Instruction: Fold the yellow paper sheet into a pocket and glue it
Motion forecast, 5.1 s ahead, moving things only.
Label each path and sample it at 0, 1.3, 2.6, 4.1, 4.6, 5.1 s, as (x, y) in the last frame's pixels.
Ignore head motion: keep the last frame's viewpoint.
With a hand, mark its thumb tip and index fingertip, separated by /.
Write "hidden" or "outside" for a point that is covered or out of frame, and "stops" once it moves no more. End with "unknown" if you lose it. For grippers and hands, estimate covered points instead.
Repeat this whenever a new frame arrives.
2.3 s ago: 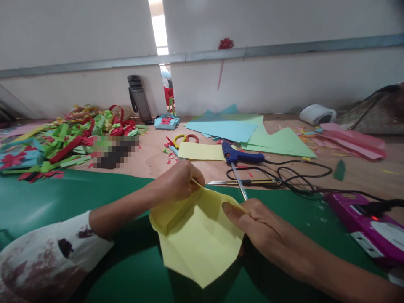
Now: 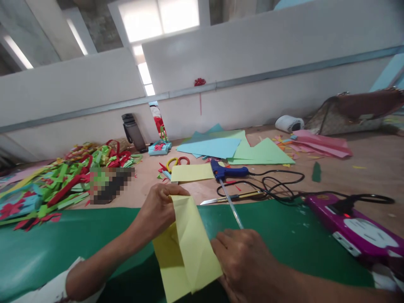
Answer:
creased yellow paper sheet: (187, 248) (188, 242) (192, 280) (232, 250) (233, 248) (236, 248)
left hand: (190, 205)/(192, 208) (183, 197)/(192, 202) (200, 204)/(190, 216) (186, 232)/(202, 241) (186, 242)/(205, 247) (166, 241)/(202, 244)
right hand: (223, 265)/(217, 267) (225, 256)/(220, 262) (202, 204)/(217, 214) (208, 208)/(204, 208) (204, 219)/(198, 208) (201, 215)/(198, 211)

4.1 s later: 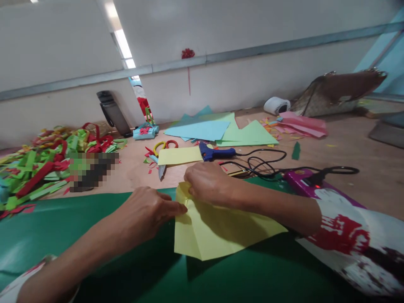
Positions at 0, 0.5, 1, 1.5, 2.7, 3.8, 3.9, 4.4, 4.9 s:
creased yellow paper sheet: (218, 223) (218, 221) (221, 221) (197, 191) (192, 205) (189, 193) (186, 192) (184, 209) (183, 207)
left hand: (173, 211)/(189, 218) (173, 220)/(192, 223) (152, 221)/(189, 221) (156, 184)/(168, 169) (173, 200)/(167, 214) (166, 200)/(172, 196) (166, 202)/(166, 185) (158, 227)/(171, 215) (162, 216)/(169, 208)
right hand: (195, 188)/(192, 188) (191, 198)/(186, 189) (189, 195)/(186, 191) (189, 166)/(188, 166) (191, 169)/(188, 172) (185, 157)/(179, 160) (190, 157)/(181, 161) (183, 166)/(184, 172) (187, 165)/(179, 165)

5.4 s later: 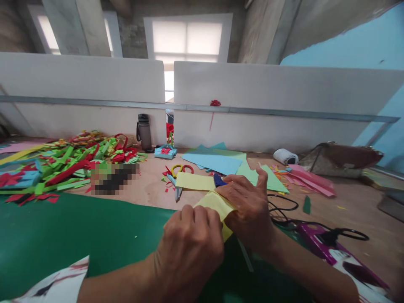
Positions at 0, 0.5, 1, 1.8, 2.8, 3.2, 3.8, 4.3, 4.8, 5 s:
creased yellow paper sheet: (217, 209) (214, 206) (215, 228) (255, 245) (227, 245) (221, 247) (208, 248) (206, 256) (206, 252) (207, 252)
left hand: (204, 221)/(208, 231) (206, 229)/(213, 238) (212, 192)/(221, 193) (224, 208)/(216, 216) (214, 202)/(212, 208) (196, 217)/(189, 196) (179, 224)/(189, 215) (184, 222)/(183, 222) (182, 212)/(179, 220) (181, 212)/(179, 221)
right hand: (226, 199)/(216, 196) (223, 198)/(217, 200) (227, 197)/(218, 195) (234, 193)/(227, 182) (222, 204)/(225, 214) (207, 208)/(205, 205) (203, 224)/(203, 210) unknown

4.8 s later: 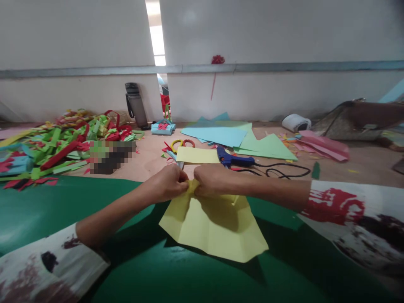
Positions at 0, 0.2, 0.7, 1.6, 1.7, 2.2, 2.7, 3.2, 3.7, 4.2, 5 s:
creased yellow paper sheet: (213, 221) (213, 221) (220, 219) (220, 215) (220, 216) (217, 218) (211, 211) (211, 211) (212, 214) stops
left hand: (186, 187)/(183, 195) (184, 186)/(183, 195) (190, 176)/(186, 185) (191, 176)/(191, 178) (189, 164)/(185, 172) (188, 183)/(187, 187) (187, 185)/(188, 190) (186, 183)/(192, 187) (187, 185)/(190, 191) stops
right hand: (198, 193)/(199, 187) (197, 194)/(200, 185) (195, 191)/(198, 185) (195, 189)/(198, 183) (195, 190)/(198, 184) (200, 184)/(198, 181) (209, 213)/(199, 203) (204, 211)/(197, 200) (207, 211)/(196, 200) (203, 213)/(197, 201) (203, 205)/(197, 198)

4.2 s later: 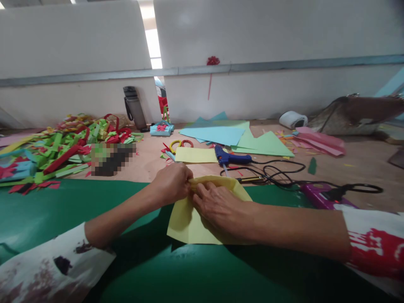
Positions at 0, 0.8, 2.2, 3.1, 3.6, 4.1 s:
creased yellow paper sheet: (207, 212) (207, 212) (213, 219) (205, 229) (215, 226) (217, 223)
right hand: (201, 211)/(195, 199) (201, 202)/(195, 196) (214, 188)/(208, 185) (210, 186)/(209, 189) (207, 184)/(206, 185) (204, 181)/(203, 184)

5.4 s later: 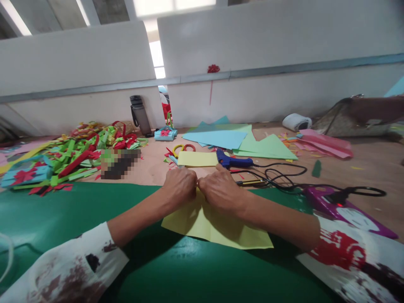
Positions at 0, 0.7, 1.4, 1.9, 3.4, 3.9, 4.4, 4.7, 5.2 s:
creased yellow paper sheet: (215, 221) (215, 215) (217, 219) (220, 219) (216, 215) (221, 221) (223, 221) (221, 222) (222, 225)
left hand: (189, 187)/(189, 187) (190, 186)/(189, 188) (194, 185)/(193, 187) (197, 180)/(198, 186) (190, 182)/(189, 192) (201, 183)/(203, 190) (195, 183)/(198, 191) (202, 187)/(201, 186) (200, 185)/(196, 193)
right hand: (207, 189)/(207, 194) (210, 185)/(210, 190) (209, 184)/(210, 188) (208, 182)/(208, 184) (218, 184)/(219, 190) (215, 188)/(214, 191) (220, 187)/(219, 191) (216, 188)/(214, 192) (214, 188)/(214, 193)

